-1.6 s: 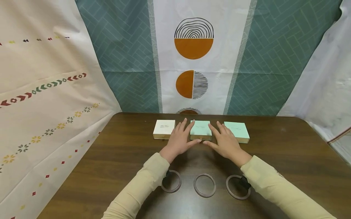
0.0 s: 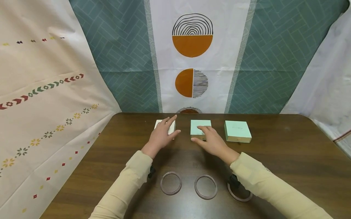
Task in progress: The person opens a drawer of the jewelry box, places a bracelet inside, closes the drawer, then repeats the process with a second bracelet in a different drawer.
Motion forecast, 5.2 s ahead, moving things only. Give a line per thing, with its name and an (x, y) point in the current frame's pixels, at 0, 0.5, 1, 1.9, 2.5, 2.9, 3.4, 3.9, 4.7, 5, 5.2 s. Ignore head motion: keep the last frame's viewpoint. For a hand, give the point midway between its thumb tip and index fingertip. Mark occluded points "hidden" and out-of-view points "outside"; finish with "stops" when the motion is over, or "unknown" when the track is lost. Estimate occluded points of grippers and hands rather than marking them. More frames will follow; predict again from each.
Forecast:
left hand: (177, 123) (169, 120) (164, 119) (159, 118) (156, 116) (154, 116) (154, 119) (155, 121) (157, 123) stops
right hand: (193, 133) (189, 132) (185, 132) (179, 134) (178, 134) (174, 137) (171, 137) (168, 137) (161, 138) stops

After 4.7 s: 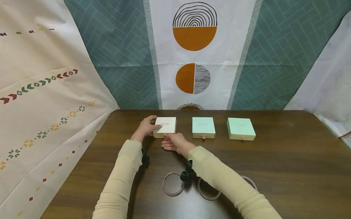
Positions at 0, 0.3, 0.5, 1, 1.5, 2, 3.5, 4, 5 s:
right hand: (162, 137) (162, 136) (162, 137) (160, 136) (160, 137) (159, 139) (159, 145) (159, 146) (159, 150)

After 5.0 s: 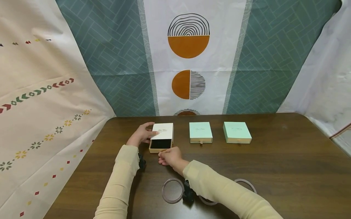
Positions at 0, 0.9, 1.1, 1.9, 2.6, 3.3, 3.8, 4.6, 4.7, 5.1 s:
right hand: (156, 156) (157, 159) (157, 160) (157, 162) (157, 163) (157, 164) (156, 164) (154, 172) (154, 173) (155, 175)

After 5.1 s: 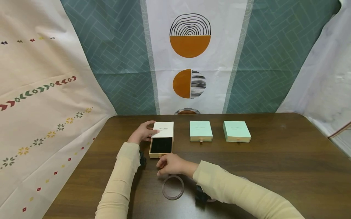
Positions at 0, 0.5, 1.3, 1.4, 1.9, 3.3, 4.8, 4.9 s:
right hand: (156, 172) (162, 171) (172, 172) (172, 173) (174, 177) (176, 178) stops

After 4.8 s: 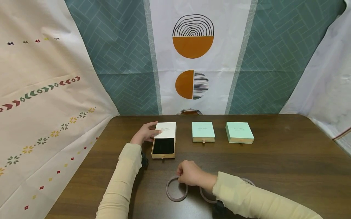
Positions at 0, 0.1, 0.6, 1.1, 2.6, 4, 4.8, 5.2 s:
translucent mauve bangle bracelet: (177, 189) (177, 189) (178, 187) (178, 188) (178, 189) (176, 174) (176, 160) (177, 154)
right hand: (179, 180) (178, 180) (178, 179) (177, 180) (180, 182) (180, 168) (182, 156) (182, 151)

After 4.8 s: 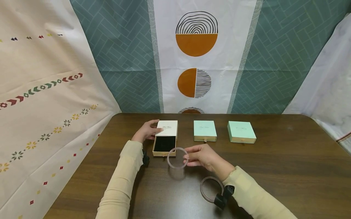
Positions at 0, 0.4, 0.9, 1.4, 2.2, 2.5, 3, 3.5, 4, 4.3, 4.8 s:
translucent mauve bangle bracelet: (178, 158) (178, 153) (178, 148) (178, 145) (178, 142) (179, 142) (178, 144) (176, 143) (175, 143) stops
right hand: (183, 154) (184, 149) (183, 146) (184, 142) (183, 140) (184, 140) (182, 141) (182, 141) (180, 141) stops

